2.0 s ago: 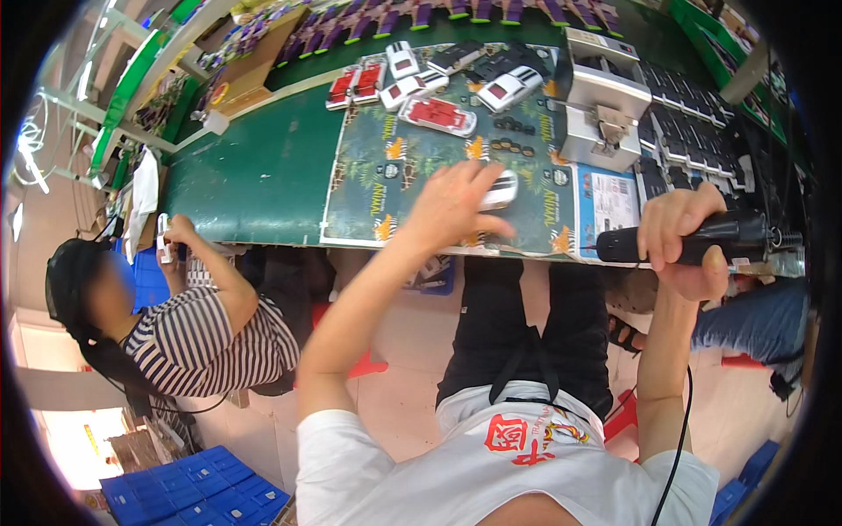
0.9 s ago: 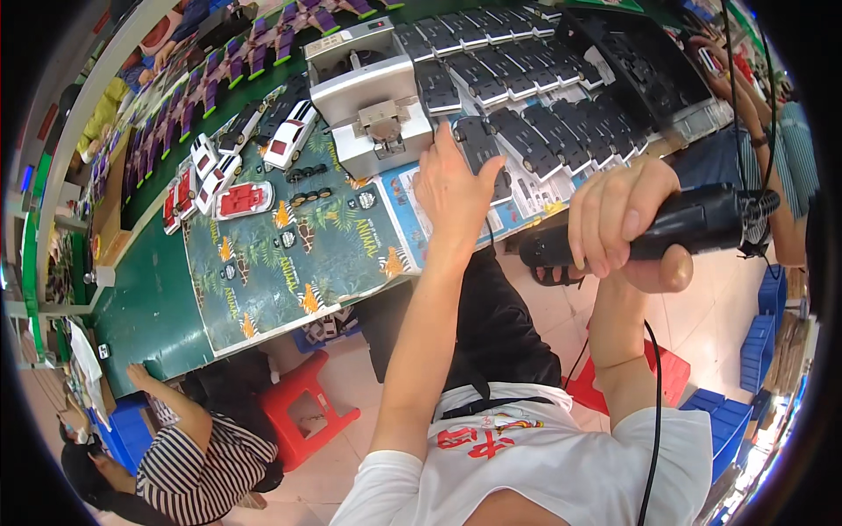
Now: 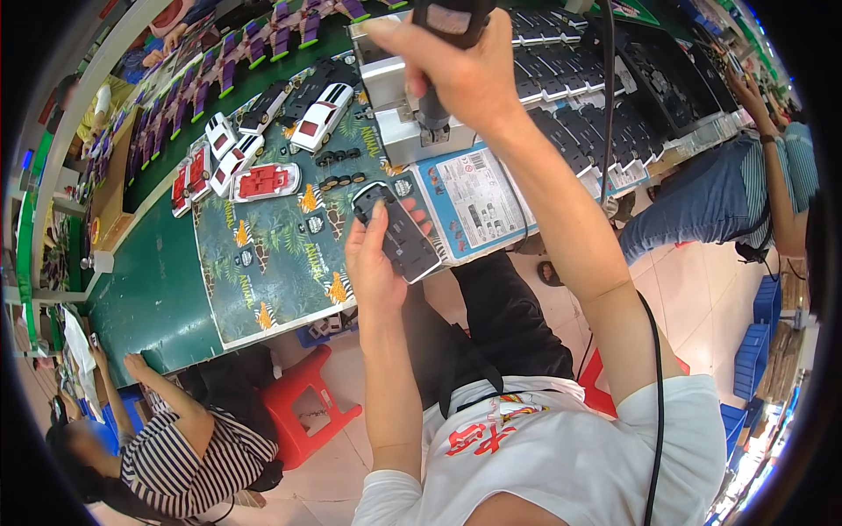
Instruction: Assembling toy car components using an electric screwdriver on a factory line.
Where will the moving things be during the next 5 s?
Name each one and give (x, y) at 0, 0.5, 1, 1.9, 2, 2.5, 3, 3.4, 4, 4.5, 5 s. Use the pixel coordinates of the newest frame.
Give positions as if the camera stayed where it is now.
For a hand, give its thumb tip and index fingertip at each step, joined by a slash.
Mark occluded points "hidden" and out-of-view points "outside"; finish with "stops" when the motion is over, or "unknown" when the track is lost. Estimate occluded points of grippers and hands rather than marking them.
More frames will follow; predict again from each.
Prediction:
black electric screwdriver: (445, 46) (480, 117) (468, 137) (502, 100) (533, 66) (443, 60) (492, 191) (483, 205) (488, 209) (559, 217) (581, 223)
white toy car with black base: (396, 231) (398, 242) (394, 246) (392, 243) (380, 242) (375, 240) (370, 244) (368, 240) (369, 243) (333, 248) (143, 324)
left hand: (381, 211)/(388, 205) (404, 211)/(407, 199) (420, 225)/(411, 204) (377, 220)/(377, 203) (378, 230)/(367, 204) (387, 242)/(360, 204) (389, 236)/(367, 203) (386, 232)/(372, 201) (378, 229)/(376, 204) (387, 267)/(347, 207) (299, 277)/(273, 261)
right hand: (370, 37)/(402, 57) (417, 117)/(423, 123) (379, 184)/(409, 166) (418, 116)/(431, 117) (460, 38)/(468, 52) (376, 39)/(407, 73) (419, 232)/(430, 223) (411, 272)/(429, 239) (412, 270)/(431, 239) (582, 226)/(536, 198) (588, 246)/(556, 210)

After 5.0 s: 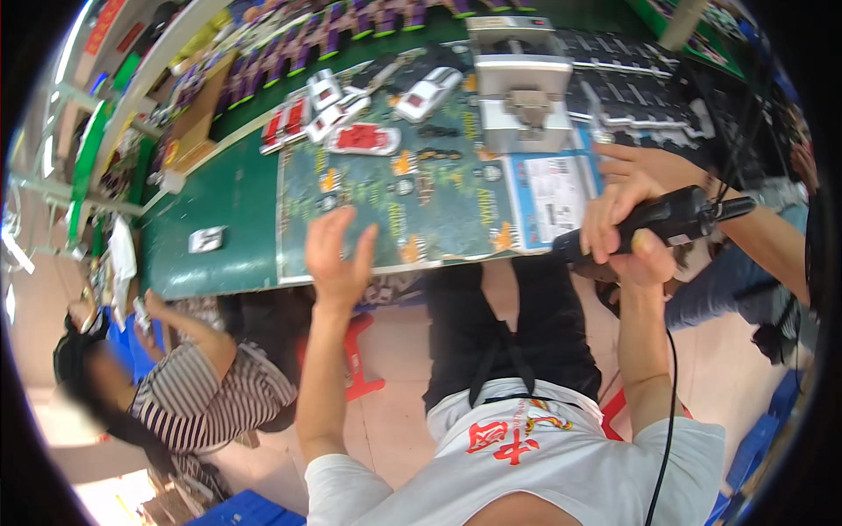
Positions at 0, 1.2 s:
left hand: (371, 233)/(352, 212) (564, 185)/(537, 172)

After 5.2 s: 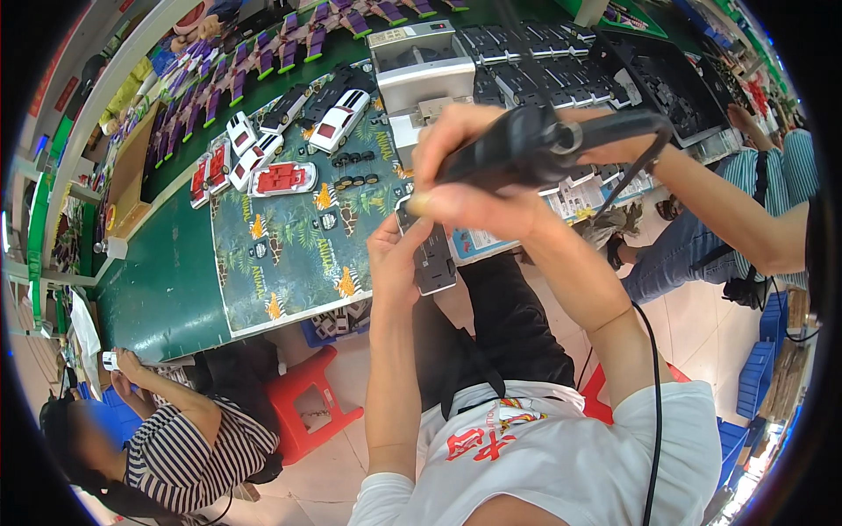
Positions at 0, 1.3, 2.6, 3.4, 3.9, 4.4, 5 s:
black electric screwdriver: (500, 155) (495, 193) (526, 229) (633, 193) (636, 200) (589, 150) (480, 69)
white toy car with black base: (426, 245) (400, 225) (385, 198) (140, 298) (140, 298) (140, 298) hidden
white toy car with black base: hidden hidden (516, 157) (516, 157) (542, 190) (506, 203) (388, 232)
left hand: (423, 216)/(423, 203) (406, 237)/(387, 197) (401, 219)/(381, 194) (453, 203)/(441, 185) (548, 161)/(511, 123) (527, 185)/(493, 161) (410, 212)/(412, 199)
right hand: (420, 197)/(436, 176) (434, 219)/(442, 208) (496, 268)/(488, 230) (687, 196)/(636, 166) (687, 186)/(668, 175) unknown

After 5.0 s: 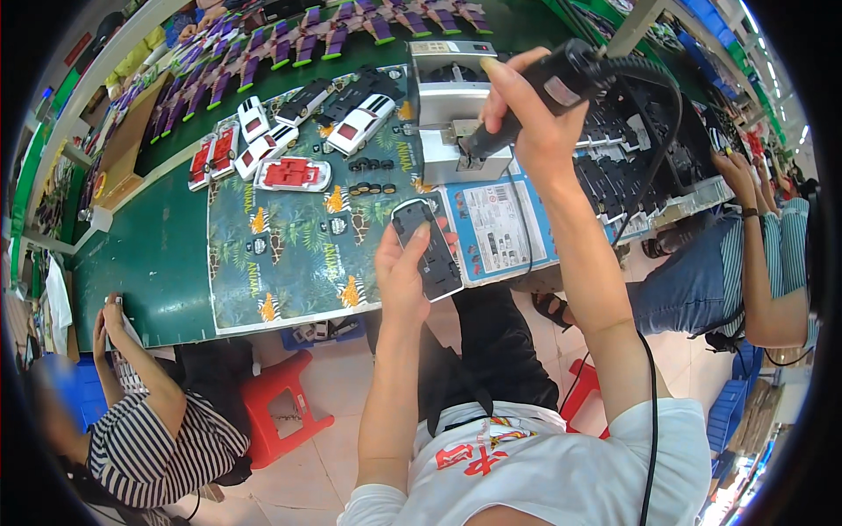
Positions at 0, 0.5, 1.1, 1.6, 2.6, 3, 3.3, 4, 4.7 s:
black electric screwdriver: (533, 101) (555, 138) (526, 181) (528, 185) (503, 93) (549, 234) (530, 244) (504, 256) (566, 271)
white toy car with black base: (428, 249) (436, 257) (439, 258) (434, 268) (415, 265) (408, 264) (403, 269) (365, 281) (216, 289)
left hand: (424, 228)/(426, 216) (440, 231)/(438, 218) (444, 236)/(438, 218) (445, 242)/(441, 223) (422, 256)/(409, 216) (424, 253)/(406, 215) (421, 252)/(406, 216) (423, 240)/(421, 217) (268, 302)/(237, 239)
right hand: (489, 68)/(496, 84) (528, 99)/(521, 113) (438, 206)/(455, 192) (458, 203)/(472, 193) (461, 80)/(476, 102) (534, 244)/(510, 226) (475, 271)/(484, 257) (507, 273)/(484, 248) (593, 292)/(555, 254)

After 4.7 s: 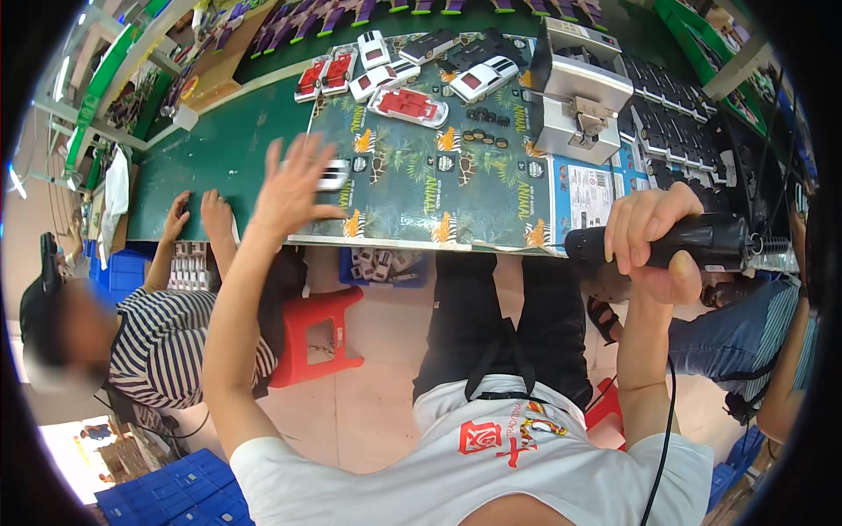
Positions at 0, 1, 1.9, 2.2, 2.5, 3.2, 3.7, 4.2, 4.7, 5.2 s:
black electric screwdriver: (664, 245) (744, 302) (638, 69) (676, 144) (651, 152) (645, 166) (683, 108) (653, 122) (621, 198) (608, 197)
white toy car with black base: (322, 176) (533, 135) hidden hidden hidden hidden hidden hidden hidden hidden
white toy car with black base: hidden (673, 196) (523, 209) (531, 213) (535, 215) (533, 219) (502, 210) (486, 201) stops
left hand: (352, 219)/(338, 151) (662, 203)/(648, 176) (524, 187)/(525, 179) (539, 194)/(539, 184) (544, 201)/(542, 187) (545, 209)/(544, 190) (509, 210)/(503, 170) (498, 202)/(478, 153) (500, 205)/(475, 153) (500, 194)/(485, 157)
right hand: (683, 268)/(656, 228) (737, 351)/(733, 305) (593, 39)/(604, 69) (659, 111)/(646, 115) (592, 135)/(595, 139) (569, 170)/(586, 162) (653, 74)/(650, 82) (646, 83)/(635, 98) (577, 202)/(579, 195) (559, 241)/(562, 204)

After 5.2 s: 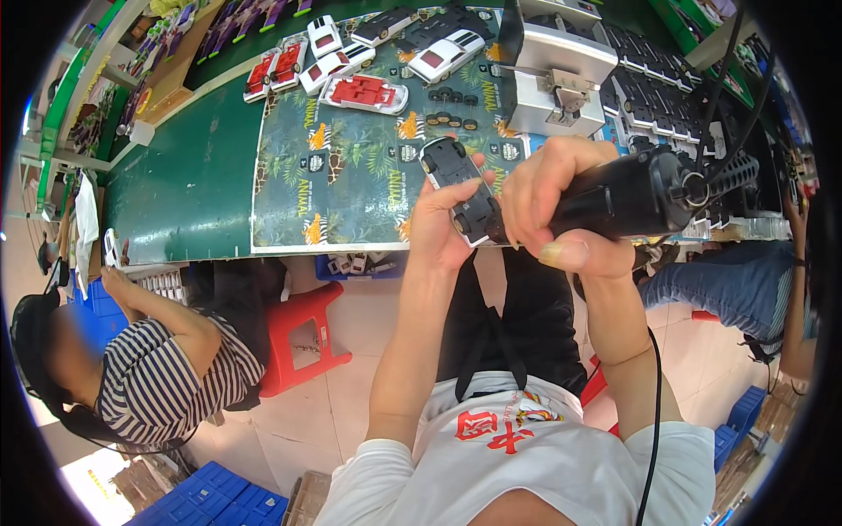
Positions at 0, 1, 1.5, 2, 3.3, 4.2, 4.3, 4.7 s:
black electric screwdriver: (605, 201) (676, 226) (689, 249) (756, 304) (645, 73) (648, 167) (649, 169) (669, 170)
white toy car with black base: (462, 191) (357, 175) (170, 207) (170, 207) hidden hidden hidden hidden
white toy car with black base: hidden hidden hidden (641, 178) (506, 207) (508, 218) stops
left hand: (474, 185)/(455, 144) (382, 213)/(360, 144) (509, 211)/(506, 189) (651, 177)/(612, 146) (517, 183)/(517, 176) (530, 208)/(525, 182) (529, 208)/(525, 182) (526, 202)/(519, 179)
right hand: (547, 259)/(548, 208) (702, 248)/(676, 205) (690, 287)/(672, 242) (738, 345)/(739, 304) (616, 30)/(617, 55) (561, 173)/(576, 159) (565, 173)/(578, 159) (602, 164)/(605, 151)

